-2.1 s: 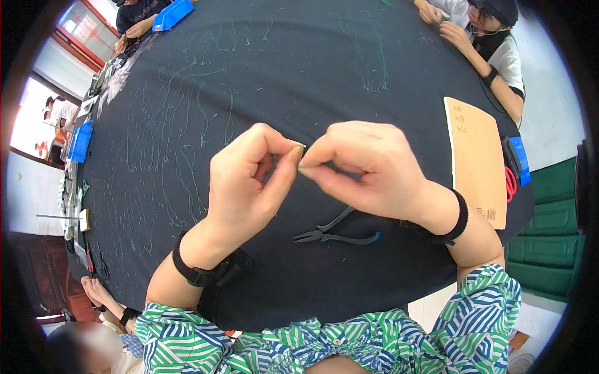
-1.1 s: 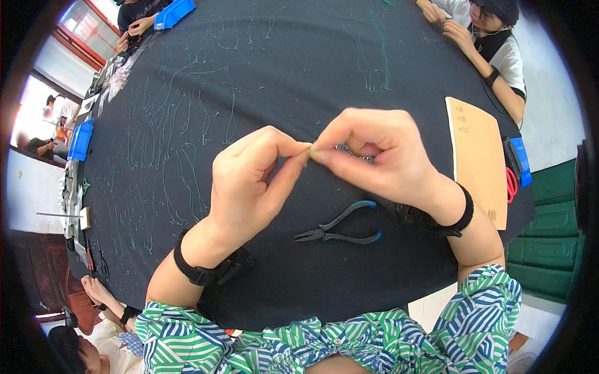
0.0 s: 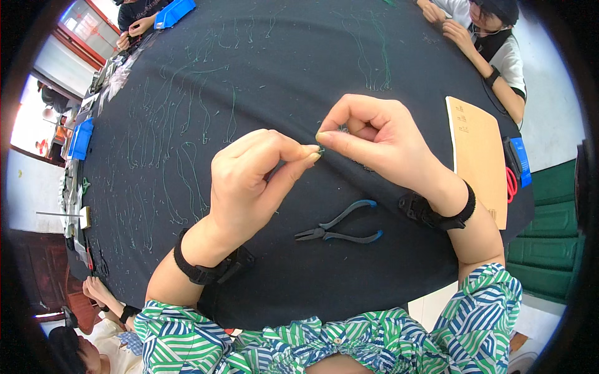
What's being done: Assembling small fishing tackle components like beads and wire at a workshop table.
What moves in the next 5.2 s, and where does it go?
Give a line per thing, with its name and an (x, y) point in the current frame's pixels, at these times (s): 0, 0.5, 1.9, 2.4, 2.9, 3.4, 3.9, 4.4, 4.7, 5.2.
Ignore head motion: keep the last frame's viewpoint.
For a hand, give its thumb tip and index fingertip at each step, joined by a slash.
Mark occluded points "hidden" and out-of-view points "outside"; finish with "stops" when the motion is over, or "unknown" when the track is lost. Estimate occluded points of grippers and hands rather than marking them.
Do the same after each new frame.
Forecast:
pliers with blue-tipped handles: (328, 231) (328, 231) (328, 231) (328, 231) (328, 231) (328, 231) (330, 230) (327, 217) (346, 129) (341, 126)
green fishing line with hook: (320, 148) (315, 150) (303, 144) (316, 146) (312, 142) (282, 117) (268, 108) (266, 105) (280, 115) (287, 120)
left hand: (309, 159)/(300, 158) (306, 158)/(303, 154) (294, 136)/(296, 135) (306, 152)/(306, 151) (301, 147)/(295, 143) (265, 115)/(274, 120) (260, 112)/(262, 112) (256, 109)/(256, 113) (271, 118)/(265, 121) (281, 127)/(274, 128)
right hand: (331, 142)/(332, 137) (330, 153)/(325, 149) (324, 155)/(324, 154) (325, 139)/(329, 133) (313, 153)/(319, 158) (318, 206)/(321, 204) (349, 229)/(343, 198) (350, 229)/(353, 211) (374, 161)/(388, 143) (372, 160)/(387, 141)

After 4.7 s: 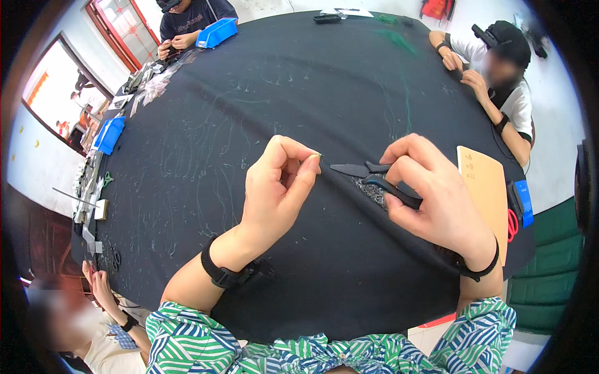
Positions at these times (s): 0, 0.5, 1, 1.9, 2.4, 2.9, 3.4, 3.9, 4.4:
pliers with blue-tipped handles: (373, 174) (369, 171) (365, 177) (472, 119) (413, 164) (350, 231) stops
green fishing line with hook: (320, 156) (326, 161) (321, 161) (375, 118) (331, 144) (354, 146) (350, 179) (352, 176) (350, 181)
left hand: (313, 158)/(308, 159) (320, 166)/(315, 166) (316, 164)/(309, 167) (293, 146)/(289, 150) (296, 148)/(295, 150) (327, 174)/(327, 169) (332, 188)/(336, 179) (336, 191)/(335, 186) (340, 187)/(339, 189)
right hand: (392, 201)/(404, 187) (390, 200)/(404, 186) (381, 204)/(396, 191) (472, 127)/(481, 129) (422, 183)/(435, 173) (367, 242)/(369, 230) (355, 200)/(348, 185) (360, 192)/(362, 190) (363, 189)/(363, 182)

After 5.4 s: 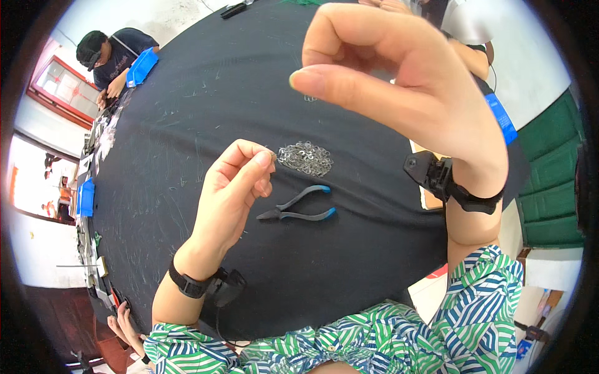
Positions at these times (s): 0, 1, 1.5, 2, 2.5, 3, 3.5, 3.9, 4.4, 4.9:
green fishing line with hook: (283, 131) (325, 165) (286, 160) (258, 163) (260, 167) (262, 163) (270, 164) (277, 156) (239, 175) (301, 170)
left hand: (262, 154)/(264, 160) (312, 171)/(316, 171) (267, 170)/(267, 167) (243, 168)/(249, 165) (245, 171)/(254, 168) (246, 168)/(258, 163) (264, 173)/(265, 166) (257, 169)/(256, 166) (188, 226)/(186, 220) (82, 249)/(83, 251)
right hand: (315, 87)/(328, 77) (350, 102)/(356, 98) (315, 90)/(301, 52) (272, 167)/(269, 157) (273, 165)/(270, 159) (282, 159)/(278, 157) (286, 165)/(280, 163) (301, 141)/(303, 140) (319, 113)/(326, 114) (310, 166)/(313, 159)

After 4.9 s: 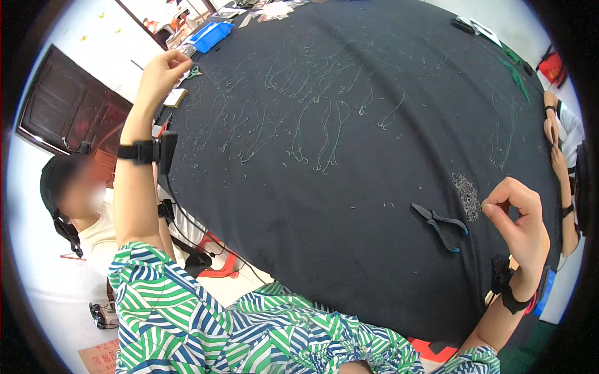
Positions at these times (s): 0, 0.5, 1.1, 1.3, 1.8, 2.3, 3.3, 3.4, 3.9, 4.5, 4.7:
green fishing line with hook: (482, 207) (482, 203) hidden hidden hidden (484, 179) (467, 185) (469, 191) (475, 184) (469, 185) (455, 195)
left hand: (190, 63)/(187, 65) (185, 123)/(185, 126) (175, 131)/(170, 140) (176, 130)/(175, 135) (188, 108)/(184, 112) (406, 181)/(425, 159) (460, 185)/(450, 184) (456, 189)/(452, 187) (451, 167)/(456, 162) (462, 184)/(458, 185) (449, 191)/(445, 193)
right hand: (488, 210)/(496, 209) (491, 204)/(495, 206) (524, 183)/(526, 186) (528, 185)/(529, 185) (511, 173)/(510, 169) (491, 184)/(492, 185) (479, 193)/(475, 195) (478, 196)/(475, 199) (487, 192)/(483, 192) (484, 193)/(482, 190) (492, 199)/(493, 195)

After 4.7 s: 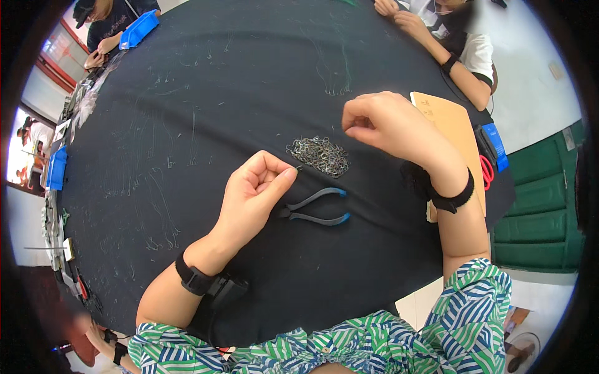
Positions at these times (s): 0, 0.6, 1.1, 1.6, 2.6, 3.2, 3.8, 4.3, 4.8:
small metal fishing hook: hidden hidden (341, 151) (347, 150) (308, 153) (308, 156) (303, 153) stops
right hand: (352, 132)/(351, 127) (353, 146)/(353, 142) (351, 148)/(353, 144) (358, 144)/(351, 139) (316, 152)/(318, 150) (319, 154)/(325, 152) (314, 153)/(311, 149) (313, 154)/(316, 144) (316, 153)/(312, 149)

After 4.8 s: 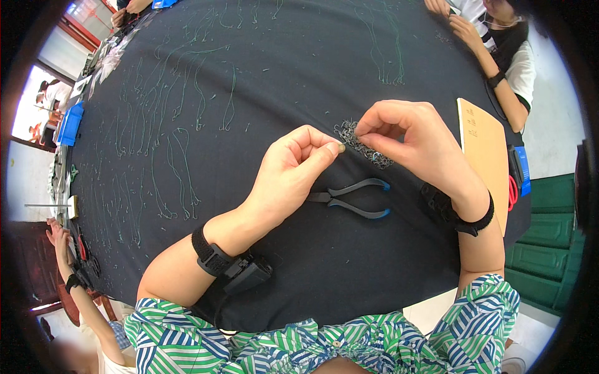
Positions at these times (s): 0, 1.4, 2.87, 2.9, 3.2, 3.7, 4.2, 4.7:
small metal fishing hook: (356, 136) (346, 143) (343, 148) (344, 148) (346, 149) (346, 147) (341, 142) (346, 149)
right hand: (370, 138)/(367, 133) (362, 143)/(362, 138) (354, 154)/(350, 132) (354, 154)/(350, 131) (352, 154)/(347, 131) (354, 155)/(348, 129) (351, 150)/(349, 130) (352, 156)/(349, 133)

